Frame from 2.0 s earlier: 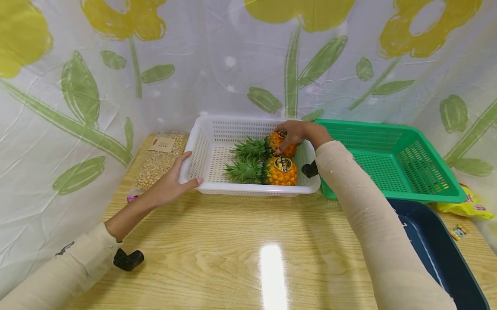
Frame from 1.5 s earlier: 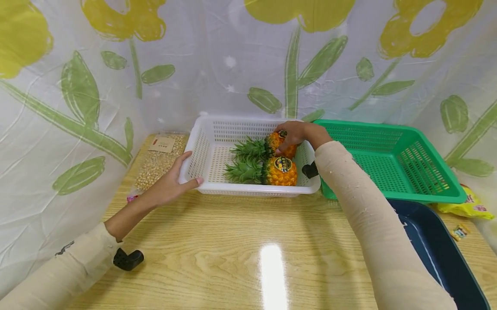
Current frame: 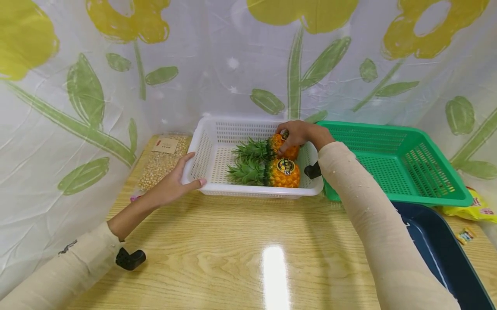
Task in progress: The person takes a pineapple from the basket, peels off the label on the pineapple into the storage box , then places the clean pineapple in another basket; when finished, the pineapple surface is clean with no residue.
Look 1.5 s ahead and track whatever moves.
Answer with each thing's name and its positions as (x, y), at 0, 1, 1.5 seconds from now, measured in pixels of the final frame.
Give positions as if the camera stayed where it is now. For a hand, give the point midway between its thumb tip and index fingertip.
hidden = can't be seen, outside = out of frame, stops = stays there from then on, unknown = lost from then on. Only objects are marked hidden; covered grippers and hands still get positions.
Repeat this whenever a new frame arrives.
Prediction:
small pineapple with green crown: (275, 146) (273, 136) (273, 132)
round black and yellow sticker label: (284, 134) (288, 123) (291, 118)
right hand: (270, 144) (271, 132) (272, 128)

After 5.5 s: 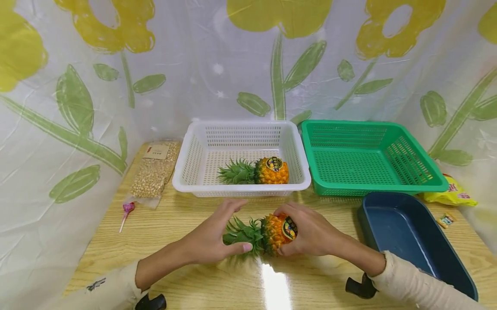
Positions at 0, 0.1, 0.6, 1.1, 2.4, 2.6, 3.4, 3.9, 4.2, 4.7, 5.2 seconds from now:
round black and yellow sticker label: (289, 228) (288, 227) (286, 226) (286, 224) (286, 225) (287, 225) (287, 226) (286, 225) (287, 225) (287, 220) (300, 211)
left hand: (244, 220) (248, 224) (254, 230) stops
right hand: (270, 231) (269, 230) (268, 229) (267, 227) (280, 216) (280, 216) (280, 219) (281, 218) (283, 220) (287, 218) (298, 209)

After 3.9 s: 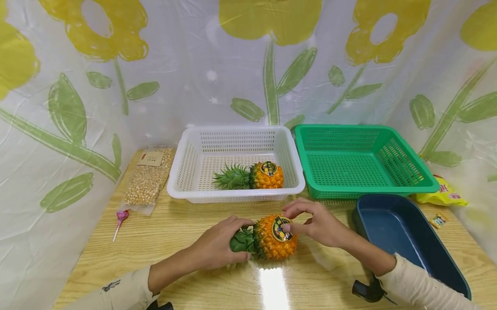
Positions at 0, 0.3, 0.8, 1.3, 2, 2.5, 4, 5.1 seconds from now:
round black and yellow sticker label: (282, 229) (282, 228) (282, 223) (295, 214) (325, 210) (350, 210) (373, 221) (372, 222)
right hand: (277, 222) (278, 223) (282, 222) (293, 212) (319, 204) (345, 204) (366, 216) (360, 203)

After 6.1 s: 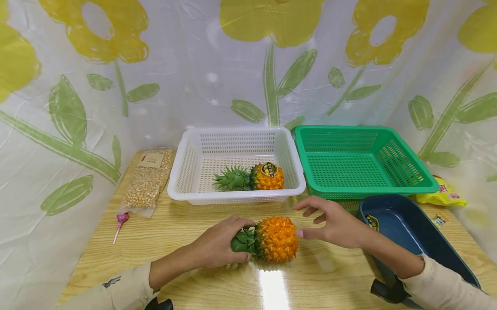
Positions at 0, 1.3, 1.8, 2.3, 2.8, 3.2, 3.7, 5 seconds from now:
small pineapple with green crown: (267, 239) (266, 237) (267, 237) (277, 235) (288, 230) (302, 218) (318, 194) (362, 141)
left hand: (248, 238) (248, 237) (249, 236) (246, 229) (230, 201) (221, 192) (220, 198) (220, 200)
right hand: (288, 218) (260, 236) (265, 235) (276, 233) (287, 227) (300, 215) (317, 191) (357, 138)

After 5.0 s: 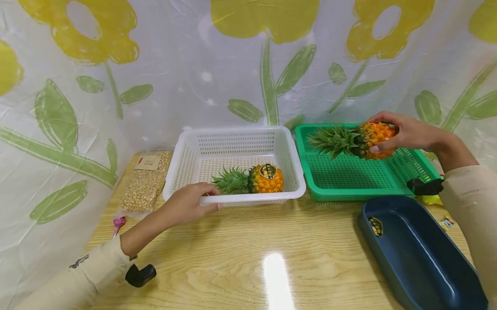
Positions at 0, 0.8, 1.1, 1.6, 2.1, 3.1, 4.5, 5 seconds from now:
small pineapple with green crown: (365, 140) (353, 149) (350, 151) (348, 152) (348, 155) (348, 154) (347, 163) (347, 163)
left hand: (217, 203) (217, 203) (216, 203) (216, 204) (217, 204) (217, 204) (198, 185) (183, 179)
right hand: (360, 137) (348, 144) (345, 147) (342, 149) (344, 150) (347, 148) (311, 141) (285, 155)

